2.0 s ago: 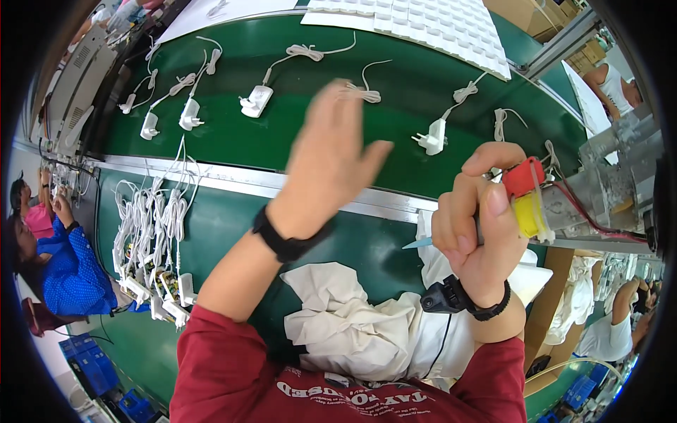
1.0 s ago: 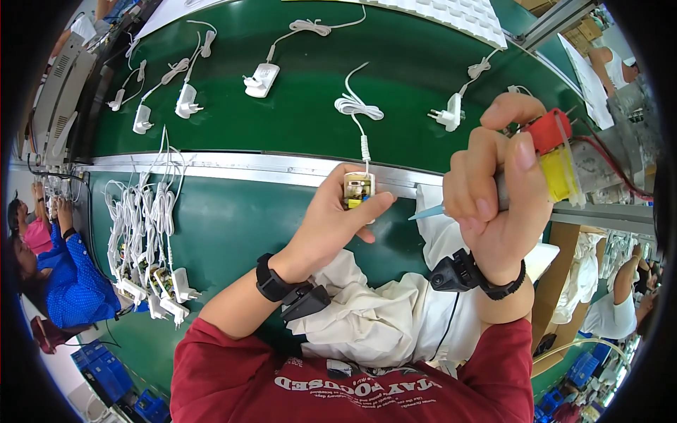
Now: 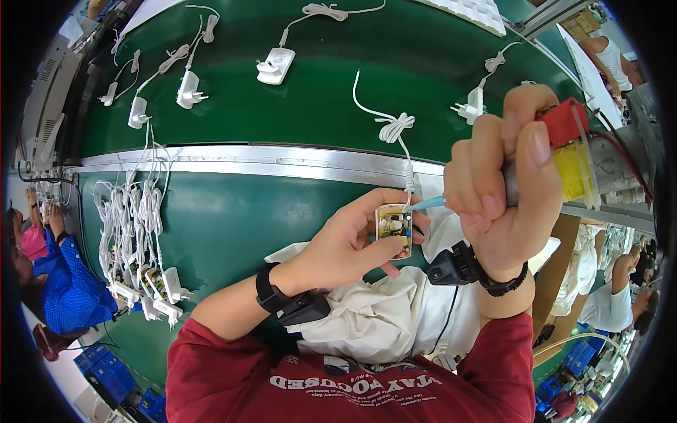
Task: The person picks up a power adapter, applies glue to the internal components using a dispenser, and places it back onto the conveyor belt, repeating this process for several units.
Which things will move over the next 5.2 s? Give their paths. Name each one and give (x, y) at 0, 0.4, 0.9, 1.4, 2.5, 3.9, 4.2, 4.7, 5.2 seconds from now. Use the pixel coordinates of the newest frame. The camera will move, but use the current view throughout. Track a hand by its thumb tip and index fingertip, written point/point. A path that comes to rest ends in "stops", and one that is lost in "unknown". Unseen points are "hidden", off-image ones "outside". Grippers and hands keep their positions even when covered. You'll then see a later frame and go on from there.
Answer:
glue dispenser with blue nozzle: (566, 171) (568, 191) (574, 195) (562, 217) (507, 176) (551, 163) (555, 194) (560, 184) (549, 205)
white power adapter with cord: (394, 231) (383, 207) (385, 209) (395, 218) (407, 124) stops
white power adapter with cord: (276, 66) (276, 66) (276, 66) (276, 66) (353, 73) (377, 224) (373, 201) (374, 201) (388, 209)
left hand: (401, 242)/(417, 202) (387, 207)/(401, 176) (389, 204)/(405, 176) (393, 210)/(416, 184) (362, 76)/(351, 55) (386, 231)/(401, 195) (379, 197)/(396, 172) (378, 196)/(397, 170) (381, 200)/(410, 174)
right hand: (545, 113)/(510, 127) (541, 141)/(510, 149) (551, 140)/(515, 144) (530, 196)/(495, 176) (470, 141)/(441, 126) (523, 102)/(490, 108) (519, 129)/(488, 140) (526, 126)/(493, 142) (515, 170)/(486, 158)

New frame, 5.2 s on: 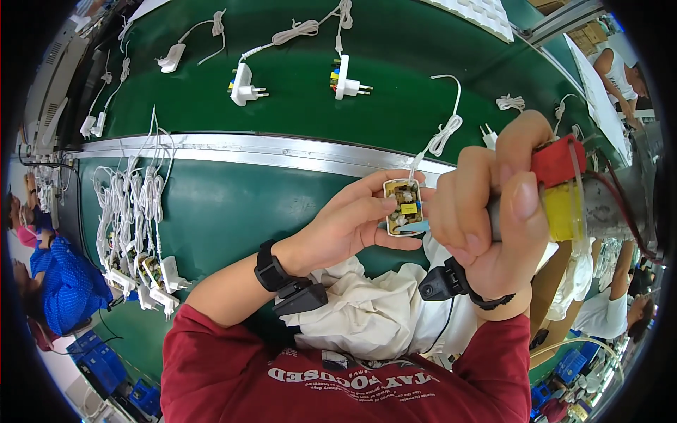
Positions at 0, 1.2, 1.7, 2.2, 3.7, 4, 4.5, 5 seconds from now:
glue dispenser with blue nozzle: (557, 209) (497, 163) (518, 166) (540, 169) (571, 205) (572, 204) (556, 221) (523, 199)
white power adapter with cord: (403, 206) (415, 128) (415, 128) (415, 128) hidden hidden hidden hidden
white power adapter with cord: (344, 78) (344, 78) (344, 108) (371, 205) (382, 206) (381, 204) (393, 212) (395, 199)
left hand: (392, 198)/(419, 174) (389, 95)/(369, 62) (355, 120)/(363, 114) (385, 211)/(390, 185) (388, 204)/(405, 182) (387, 201)/(404, 179) (385, 192)/(414, 179) (389, 184)/(410, 171)
right hand: (530, 176)/(502, 164) (459, 126)/(438, 116) unknown

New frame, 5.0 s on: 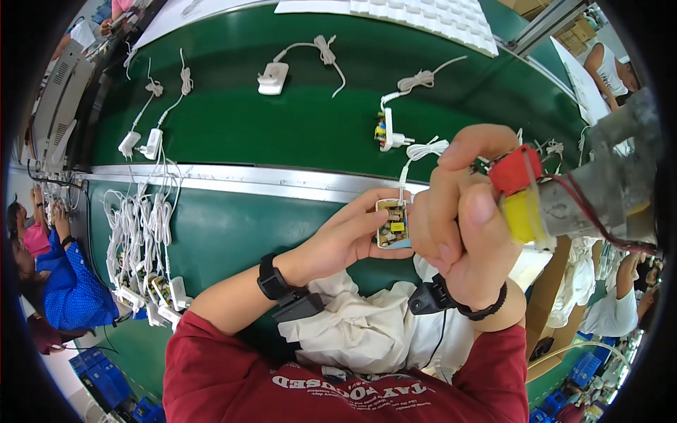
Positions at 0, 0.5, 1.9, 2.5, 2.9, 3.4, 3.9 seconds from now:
glue dispenser with blue nozzle: (519, 214) (500, 207) (534, 179) (537, 178) (538, 208) (544, 202) (538, 214)
white power adapter with cord: (387, 129) (387, 129) (384, 241) (383, 244) (377, 224) (379, 224) (386, 229)
left hand: (389, 205)/(410, 191) (456, 171)/(461, 149) (395, 250)/(409, 215) (394, 254)/(409, 216) (383, 223)/(399, 194) (383, 219)/(402, 194) (384, 217)/(410, 195)
right hand: (494, 201)/(468, 174) (467, 184)/(448, 163) (500, 133)/(487, 146) (502, 128)/(488, 145) (499, 161)/(480, 173) (510, 158)/(481, 160) (500, 179)/(480, 184)

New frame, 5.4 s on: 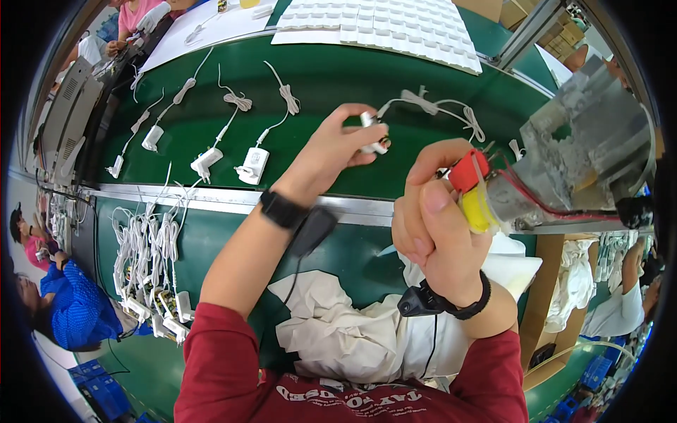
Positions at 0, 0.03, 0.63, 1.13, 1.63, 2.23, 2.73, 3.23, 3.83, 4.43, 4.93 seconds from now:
glue dispenser with blue nozzle: (476, 207) (474, 208) (521, 187) (525, 189) (529, 217) (520, 234) (510, 213) (453, 209) (479, 189) (494, 192) (510, 198)
white power adapter with cord: (373, 134) (367, 142) (379, 263) (380, 266) (371, 245) (383, 252) (384, 232) (394, 203) (404, 167) hidden hidden
white power adapter with cord: (254, 165) (254, 165) (254, 165) (254, 165) (254, 165) (254, 165) (254, 165) (254, 165) (350, 237) (362, 259) (353, 247)
left hand: (380, 139)/(374, 122) (372, 145)/(367, 130) (393, 270)/(405, 237) (394, 274)/(406, 239) (382, 241)/(396, 216) (377, 233)/(407, 220) (387, 223)/(404, 204) (397, 177)/(388, 146) (356, 231)/(370, 213) (381, 268)/(396, 236) (373, 249)/(388, 224)
right hand: (428, 186)/(418, 176) (429, 184)/(418, 174) (473, 153)/(466, 153) (470, 160)/(467, 158) (484, 181)/(474, 191) (478, 209)/(463, 206) (455, 203)/(435, 181) (405, 191)/(397, 170) (437, 162)/(422, 153) (453, 154)/(447, 169) (459, 171)/(449, 167)

